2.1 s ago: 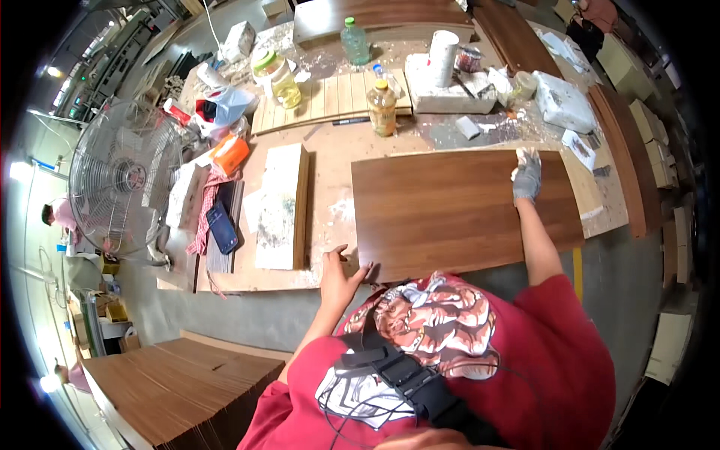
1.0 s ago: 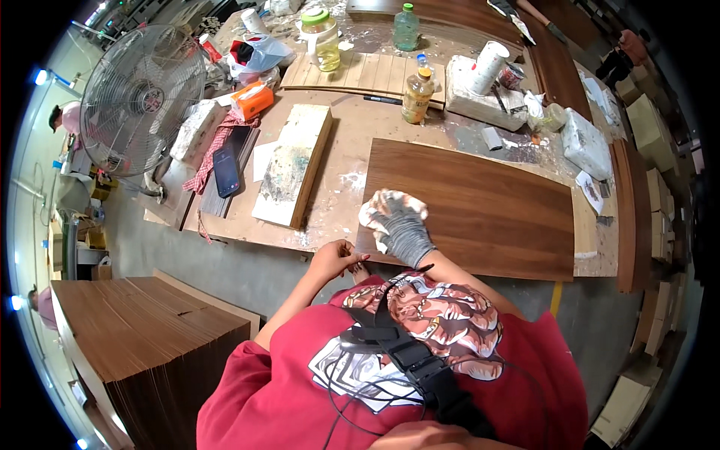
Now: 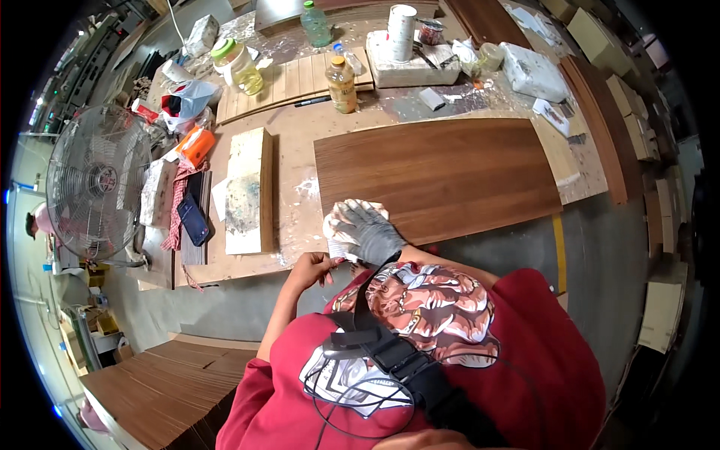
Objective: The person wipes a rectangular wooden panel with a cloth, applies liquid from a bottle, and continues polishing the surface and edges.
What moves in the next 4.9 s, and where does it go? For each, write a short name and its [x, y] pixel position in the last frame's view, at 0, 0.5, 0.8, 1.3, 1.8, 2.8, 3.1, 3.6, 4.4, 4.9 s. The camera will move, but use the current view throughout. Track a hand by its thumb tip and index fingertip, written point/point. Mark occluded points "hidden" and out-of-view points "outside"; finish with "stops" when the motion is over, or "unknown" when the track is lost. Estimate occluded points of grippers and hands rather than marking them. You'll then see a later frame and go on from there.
white stained wiping cloth: [353, 225] [543, 180] [481, 159] [496, 148] stops
left hand: [338, 259]/[331, 271] [324, 241]/[321, 254] [357, 220]/[341, 196] [361, 225]/[345, 202] [379, 217]/[366, 191] unknown
right hand: [349, 244]/[336, 220] [552, 163]/[546, 161] [469, 153]/[474, 141] [482, 141]/[495, 128] unknown

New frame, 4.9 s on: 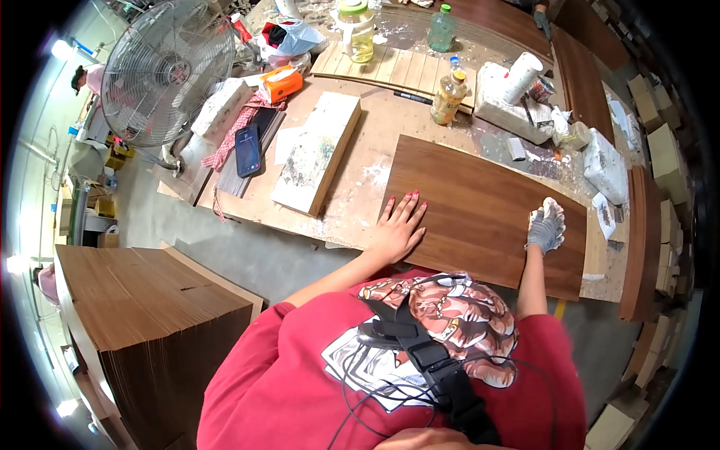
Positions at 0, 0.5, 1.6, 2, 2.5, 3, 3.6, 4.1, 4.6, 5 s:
white stained wiping cloth: [547, 220] [547, 223] [471, 191] [402, 186] [548, 210] [419, 162] [535, 250] [517, 266] [507, 266] [580, 282]
left hand: [423, 230]/[424, 203] [423, 230]/[424, 203] [373, 216]/[373, 205] [373, 214]/[374, 204] [373, 250]/[362, 225] [371, 258]/[372, 229] [360, 226]/[363, 216] [418, 227]/[423, 204] stops
right hand: [540, 209]/[555, 203] [538, 210]/[551, 203] [454, 192]/[466, 172] [386, 196]/[386, 171] [539, 202]/[550, 191] [405, 168]/[405, 151] [532, 239]/[536, 233] [510, 263]/[514, 250] [494, 267]/[501, 254] [590, 272]/[584, 272]

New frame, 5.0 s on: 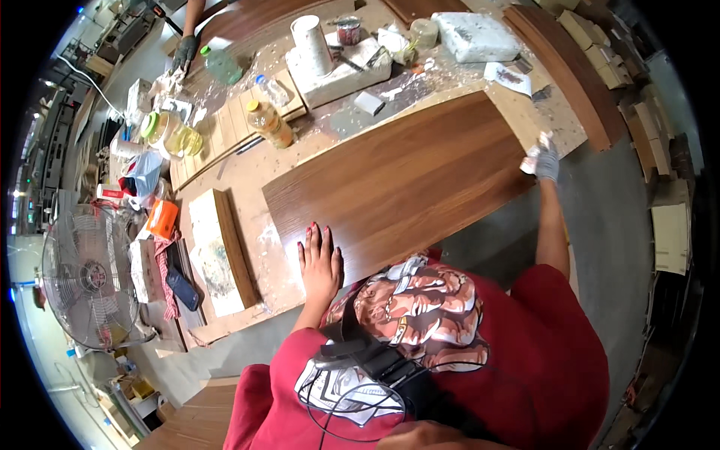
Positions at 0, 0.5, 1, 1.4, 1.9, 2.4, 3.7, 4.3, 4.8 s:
white stained wiping cloth: [539, 154] [419, 140] [397, 135] [424, 124] [314, 259] [374, 240] [496, 123] [450, 117] [393, 136]
left hand: [336, 252]/[325, 229] [338, 250]/[328, 228] [336, 255]/[324, 233] [334, 297]/[294, 269] [322, 299]/[299, 276] [333, 243]/[321, 221] [342, 244]/[330, 223] [338, 244]/[324, 224] [326, 291]/[314, 297]
right hand: [542, 139]/[536, 142] [400, 137]/[401, 140] [382, 134]/[374, 132] [400, 131]/[387, 124] [314, 274]/[299, 261] [367, 254]/[355, 236] [479, 117]/[484, 103] [434, 119]/[431, 107] [369, 144]/[373, 133]

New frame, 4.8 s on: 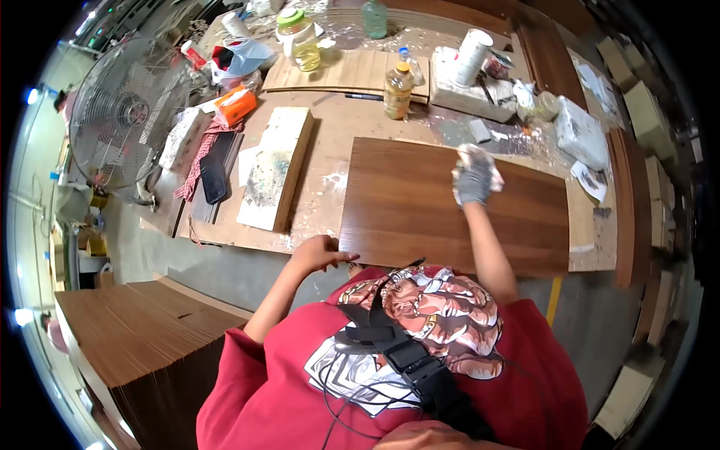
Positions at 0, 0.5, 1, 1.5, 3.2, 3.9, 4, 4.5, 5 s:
white stained wiping cloth: [477, 169] [357, 215] [461, 190] [547, 276] [479, 170] [414, 149] [378, 163] [470, 215] [485, 212]
left hand: [355, 258]/[336, 258] [342, 261]/[336, 257] [339, 223]/[329, 230] [380, 212]/[384, 188] [360, 209]/[344, 184] [339, 273]/[332, 233] [339, 270]/[332, 233] [270, 204]/[268, 190] [223, 172]/[207, 151]
right hand: [455, 162]/[463, 156] [345, 232]/[338, 212] [442, 194]/[446, 176] [538, 263]/[549, 253] [467, 165]/[466, 151] [395, 156]/[400, 137] [365, 182]/[364, 160] [448, 215]/[452, 200] [466, 211]/[480, 190]

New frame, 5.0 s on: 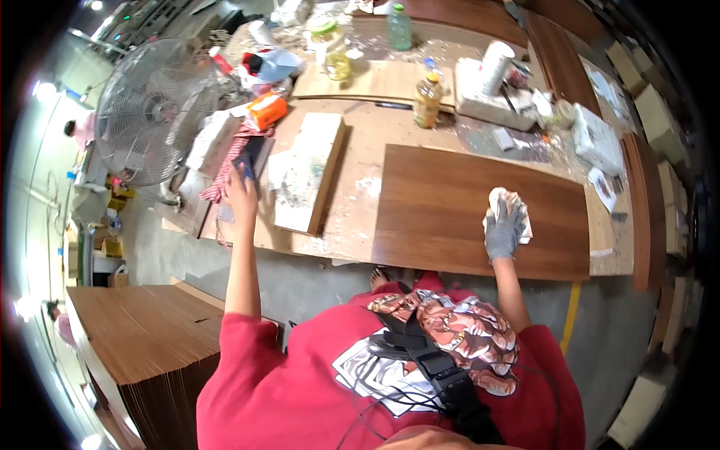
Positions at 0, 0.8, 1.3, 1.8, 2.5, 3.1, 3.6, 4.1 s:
white stained wiping cloth: [509, 214] [542, 263] [567, 274] [578, 247] [507, 174] [444, 161] [467, 233] [535, 259]
left hand: [251, 179]/[235, 159] [401, 210]/[401, 188] [400, 213]/[400, 190] [390, 208]/[373, 186] [393, 212]/[375, 188] [378, 274]/[366, 230] [350, 253]/[355, 216] [397, 220]/[393, 194]
right hand: [490, 214]/[503, 193] [520, 257]/[530, 241] [562, 268]/[572, 257] [580, 230]/[585, 228] [491, 173]/[496, 156] [423, 169]/[427, 150] [445, 248]/[445, 227] [517, 260]/[521, 244]

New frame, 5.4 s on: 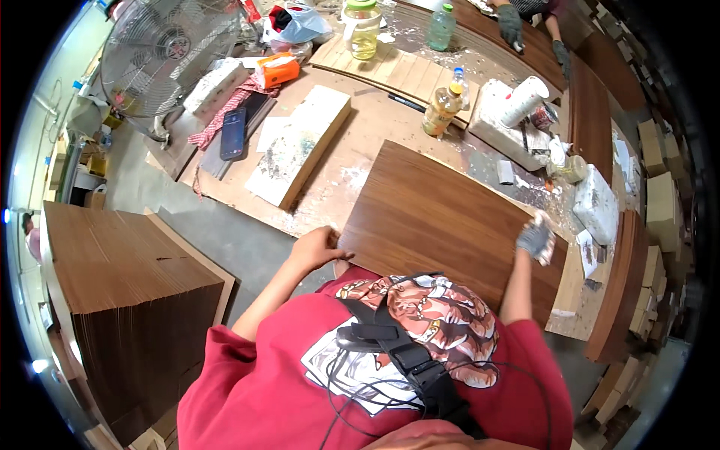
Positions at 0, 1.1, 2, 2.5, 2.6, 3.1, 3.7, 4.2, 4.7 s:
white stained wiping cloth: [540, 236] [458, 215] [395, 211] [399, 194] [403, 190] [477, 68] [448, 90] [507, 140] [524, 194]
yellow-capped bottle of amber liquid: [443, 110] [443, 110] [443, 110] [443, 110] [443, 110] [443, 110] [440, 113] [469, 116] [476, 174]
left hand: [352, 253]/[336, 239] [334, 245]/[340, 244] [374, 210]/[381, 198] [373, 196]/[376, 178] [372, 191]/[373, 172] [401, 218]/[400, 192] stops
right hand: [537, 223]/[540, 217] [432, 221]/[434, 200] [377, 225]/[384, 195] [389, 205]/[388, 182] [392, 200]/[388, 180] [464, 71]/[466, 59] [442, 93]/[445, 85] [508, 119]/[508, 115] [519, 169]/[517, 168]

